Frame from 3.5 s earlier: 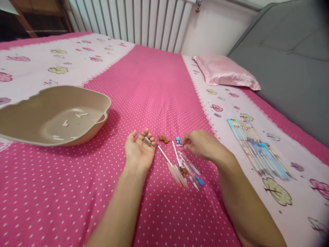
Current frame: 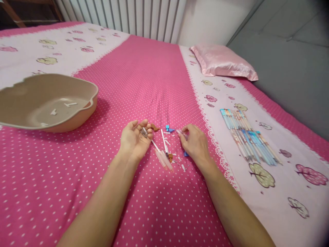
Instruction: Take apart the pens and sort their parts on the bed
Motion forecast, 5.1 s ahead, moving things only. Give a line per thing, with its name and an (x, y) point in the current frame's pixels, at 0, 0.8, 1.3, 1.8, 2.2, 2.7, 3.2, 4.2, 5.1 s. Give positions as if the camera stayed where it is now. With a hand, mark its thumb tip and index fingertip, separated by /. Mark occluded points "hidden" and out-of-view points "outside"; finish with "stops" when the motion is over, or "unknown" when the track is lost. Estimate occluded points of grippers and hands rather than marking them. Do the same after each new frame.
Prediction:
bunch of small white and gray pen parts: (144, 132) (143, 132) (145, 133) (145, 134) (145, 133) (149, 135) (155, 138) (148, 135) (147, 134)
left hand: (139, 124)/(145, 122) (139, 123)/(145, 122) (141, 124)/(146, 123) (141, 124)/(146, 123) (141, 124)/(147, 123) (146, 125)/(153, 124) (153, 128)/(156, 126) (148, 126)/(152, 127) (147, 126)/(150, 126)
right hand: (180, 134)/(181, 133) (167, 143)/(161, 133) (169, 143)/(165, 143) (166, 147)/(163, 143) (172, 144)/(169, 146) (173, 145)/(168, 146) (178, 142)/(173, 141) (183, 169)/(183, 162) (179, 154)/(175, 154)

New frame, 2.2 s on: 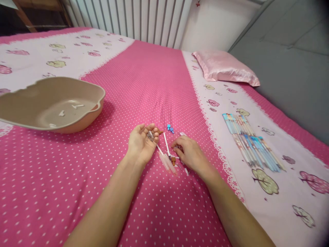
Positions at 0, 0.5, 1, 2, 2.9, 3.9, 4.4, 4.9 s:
bunch of small white and gray pen parts: (150, 136) (154, 138) (160, 140) (153, 137) stops
white pen refill: (167, 145) (167, 145) (167, 145) (167, 145) (167, 145) (167, 145) (167, 145) (165, 152)
blue pen topper: (189, 157) (189, 157) (189, 157) hidden hidden (183, 153) stops
brown pen topper: (173, 161) (173, 161) (173, 161) (173, 161) (173, 161) (184, 148) hidden hidden
left hand: (146, 127)/(152, 126) (151, 128)/(158, 127) (158, 131)/(161, 129) (153, 128)/(157, 129) stops
right hand: (176, 147)/(172, 149) (177, 148)/(172, 149) (182, 145)/(177, 144) (187, 172)/(186, 165) (183, 157)/(179, 157) (189, 169)/(188, 164) (181, 165)/(175, 153) (179, 171)/(165, 154)

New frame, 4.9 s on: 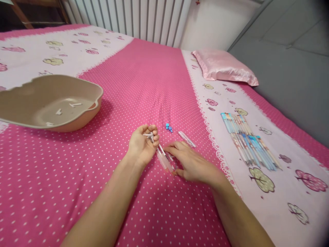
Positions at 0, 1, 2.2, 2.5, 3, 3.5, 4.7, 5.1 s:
bunch of small white and gray pen parts: (150, 136) (150, 136) (170, 148) (171, 148) (145, 134) (145, 134) (145, 135) (153, 137)
white pen refill: (162, 151) (155, 152) stops
left hand: (149, 127)/(153, 128) (150, 128)/(153, 128) (169, 137)/(174, 134) (171, 139)/(176, 136) (147, 128)/(147, 126) (148, 128)/(147, 126) (147, 128)/(147, 127) (154, 131)/(157, 129)
right hand: (177, 170)/(163, 153) (174, 169)/(168, 163) (181, 144)/(176, 140) (181, 143)/(174, 137) (180, 157)/(175, 155) (174, 153)/(168, 150) (173, 157)/(170, 157) (180, 153)/(176, 152)

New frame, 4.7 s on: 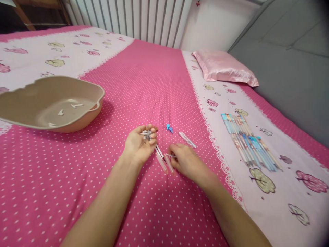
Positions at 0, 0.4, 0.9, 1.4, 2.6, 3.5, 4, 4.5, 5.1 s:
bunch of small white and gray pen parts: (147, 135) (154, 138) (176, 156) (154, 141) (142, 133) (22, 115) (45, 128) stops
left hand: (148, 128)/(149, 127) (155, 131)/(158, 130) (179, 145)/(183, 145) (156, 132)/(158, 131) (141, 123)/(141, 125) outside (27, 64)/(29, 55) unknown
right hand: (173, 157)/(171, 158) (181, 154)/(177, 152) (184, 156)/(178, 151) (182, 159)/(179, 158) (178, 142)/(172, 138) (168, 150)/(164, 147) (184, 135)/(184, 130) (157, 131)/(160, 119) (175, 179)/(179, 151)

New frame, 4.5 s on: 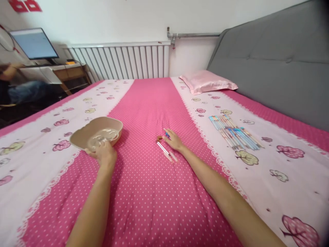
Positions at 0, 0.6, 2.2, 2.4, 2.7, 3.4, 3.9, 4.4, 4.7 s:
white pen refill: (164, 148) (164, 148) (160, 152) (166, 148) (176, 142) (170, 166) (185, 176) (186, 180) (180, 181)
translucent pink pen grip: (174, 156) hidden hidden hidden hidden (170, 166) (164, 184) (167, 188) (168, 187)
right hand: (162, 138)/(163, 130) (176, 160)/(177, 146) (163, 154)/(164, 153) unknown

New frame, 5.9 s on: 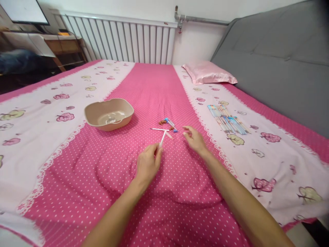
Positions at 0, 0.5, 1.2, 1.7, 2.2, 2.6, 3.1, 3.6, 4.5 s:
white pen refill: (162, 139) (153, 137) (162, 140) (172, 144) (171, 144) (172, 147) (173, 149) stops
translucent pink pen grip: (160, 146) (153, 144) (158, 146) (165, 150) (165, 152) (168, 156) (169, 163) (170, 161) (171, 166)
clear pen barrel: (172, 123) (172, 125) (182, 127) (186, 130) (179, 133) (177, 134) (177, 135) (176, 135) (173, 135)
left hand: (161, 149)/(161, 148) (154, 146)/(155, 143) (158, 149)/(161, 145) (164, 152)/(167, 151) (167, 153)/(170, 152) (171, 155)/(176, 155) (172, 158)/(180, 159) (173, 159)/(177, 160) (174, 160)/(178, 162)
right hand: (184, 132)/(182, 127) (173, 128)/(172, 129) (182, 134)/(178, 133) (181, 134)/(181, 125) (173, 141)/(170, 138) (173, 143)/(170, 141) (175, 145)/(170, 142) (174, 147)/(167, 143) (171, 149)/(172, 145)

